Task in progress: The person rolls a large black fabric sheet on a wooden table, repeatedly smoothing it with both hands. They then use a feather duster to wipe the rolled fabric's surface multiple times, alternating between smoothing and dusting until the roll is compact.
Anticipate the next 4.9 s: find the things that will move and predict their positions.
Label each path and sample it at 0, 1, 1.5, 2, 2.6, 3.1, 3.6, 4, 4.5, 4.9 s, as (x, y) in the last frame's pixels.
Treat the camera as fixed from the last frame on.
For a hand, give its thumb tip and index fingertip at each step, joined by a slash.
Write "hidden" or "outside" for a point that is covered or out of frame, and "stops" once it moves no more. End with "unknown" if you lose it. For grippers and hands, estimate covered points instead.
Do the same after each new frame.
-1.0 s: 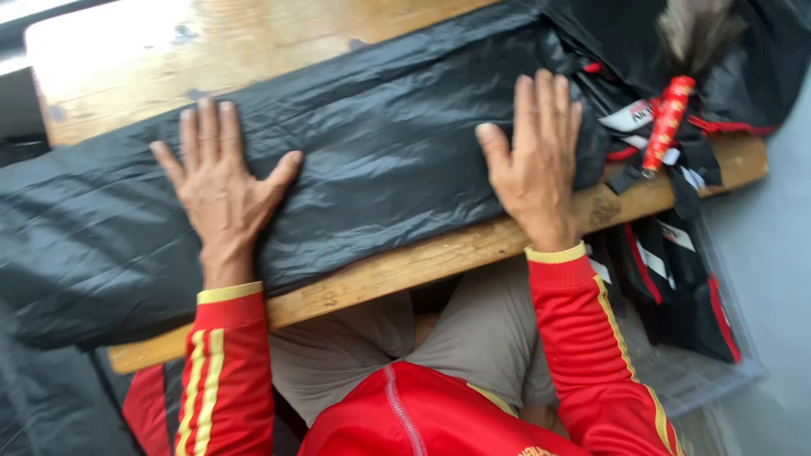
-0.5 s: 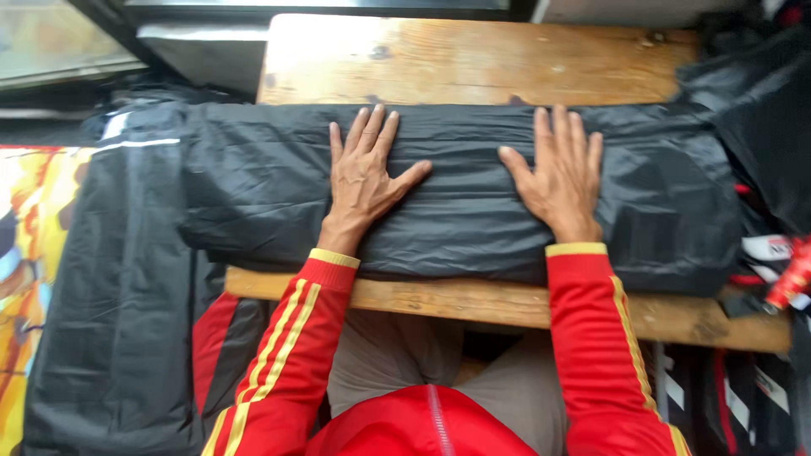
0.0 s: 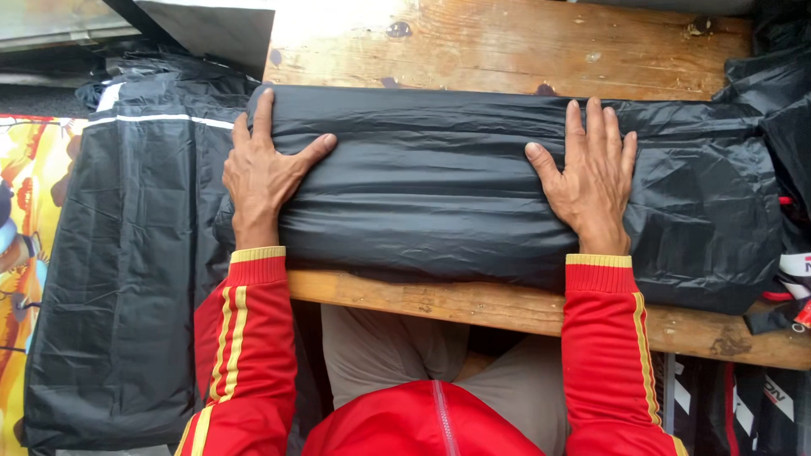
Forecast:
folded black fabric sheet: (488, 193) (487, 193) (475, 197) (499, 192) (506, 188) (493, 182) (466, 190) (465, 191) (458, 188) (465, 184)
left hand: (333, 142)/(268, 93) (422, 180)/(363, 129) (406, 206)/(357, 161) (309, 202)/(262, 167) (234, 68)/(232, 77) (387, 88)/(358, 49) (349, 121)/(300, 86) stops
right hand: (529, 145)/(572, 104) (534, 151)/(576, 106) (528, 150)/(571, 107) (548, 147)/(589, 106) (557, 144)/(599, 104) (553, 145)/(599, 100) (444, 150)/(494, 89) (586, 124)/(643, 88) (614, 123)/(677, 79) (552, 146)/(596, 95)

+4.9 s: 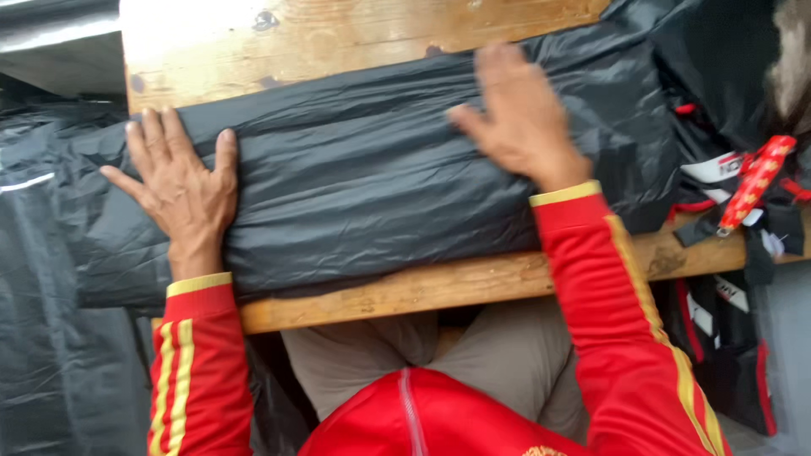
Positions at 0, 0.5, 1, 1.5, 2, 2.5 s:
folded black fabric sheet: (374, 177) (374, 186) (357, 176) (364, 181) (352, 190) (350, 185)
feather duster with red handle: (786, 129) (786, 129) (805, 97) (200, 244) (565, 148) (606, 145)
right hand: (444, 120)/(481, 53) (641, 75)/(648, 45) (796, 139)/(802, 146) (333, 302)/(300, 259) (575, 230)/(567, 190) (636, 240)/(621, 199)

